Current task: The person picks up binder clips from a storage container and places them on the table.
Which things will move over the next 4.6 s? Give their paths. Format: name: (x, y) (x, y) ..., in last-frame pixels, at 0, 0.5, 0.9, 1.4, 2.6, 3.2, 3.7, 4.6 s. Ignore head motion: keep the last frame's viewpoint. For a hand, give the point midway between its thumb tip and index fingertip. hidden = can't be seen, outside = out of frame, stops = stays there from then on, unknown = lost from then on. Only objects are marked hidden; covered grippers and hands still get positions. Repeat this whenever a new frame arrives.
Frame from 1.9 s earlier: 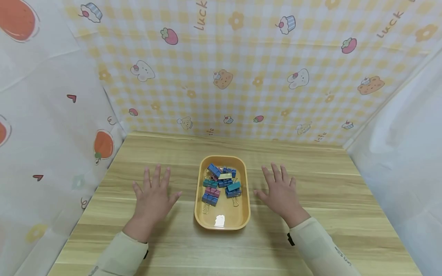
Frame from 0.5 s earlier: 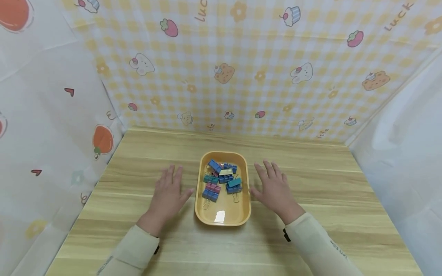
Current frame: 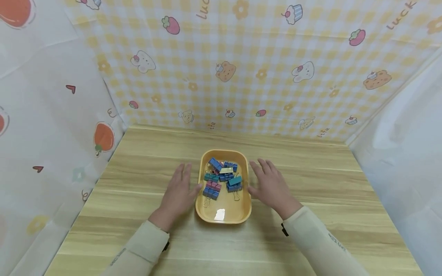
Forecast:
right hand: (246, 175) (238, 177) (230, 181) (221, 184) (208, 198) (204, 198) (202, 199) (203, 202)

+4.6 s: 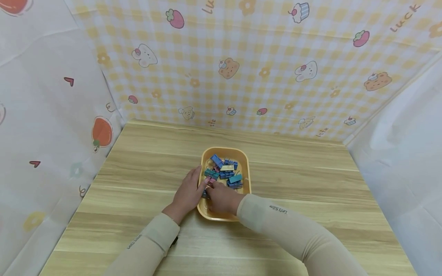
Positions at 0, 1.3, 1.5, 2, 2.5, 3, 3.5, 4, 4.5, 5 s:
blue binder clip: (205, 194) (208, 198) (209, 200) (213, 200) (219, 191) (227, 179) (241, 170) (258, 170) (262, 173) (260, 177)
right hand: (204, 200) (205, 196) (209, 200) (211, 200) (216, 192) (226, 182) (238, 173) (256, 172) (261, 175) (259, 178)

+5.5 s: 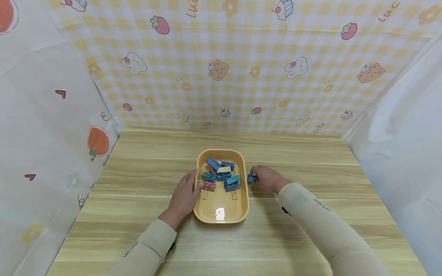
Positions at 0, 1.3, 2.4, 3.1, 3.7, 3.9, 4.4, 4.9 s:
right hand: (250, 181) (246, 184) (247, 186) (249, 180) (250, 171) (250, 169) (242, 170) (235, 173)

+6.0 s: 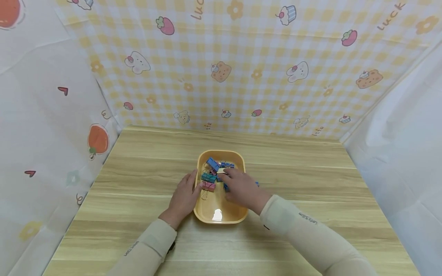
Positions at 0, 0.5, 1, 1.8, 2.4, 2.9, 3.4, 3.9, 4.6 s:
right hand: (219, 186) (211, 192) (206, 194) (203, 196) (202, 195) (201, 195) (201, 197) (200, 197) (207, 200)

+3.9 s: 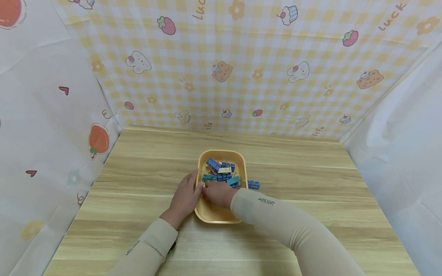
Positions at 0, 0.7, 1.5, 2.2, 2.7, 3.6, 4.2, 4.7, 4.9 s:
pink binder clip: hidden hidden (221, 183) (235, 172) (245, 170) (259, 175) (266, 179) (267, 184) (267, 184)
right hand: (201, 197) (208, 200) (218, 188) (229, 174) (238, 173) (255, 179) (261, 182) (263, 186) (263, 187)

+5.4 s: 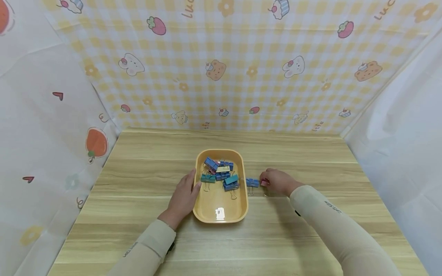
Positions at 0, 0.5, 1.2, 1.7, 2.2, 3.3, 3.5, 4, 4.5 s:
right hand: (262, 185) (263, 185) (263, 184) (264, 184) (261, 181) (256, 172) (254, 168) (245, 162) (230, 160)

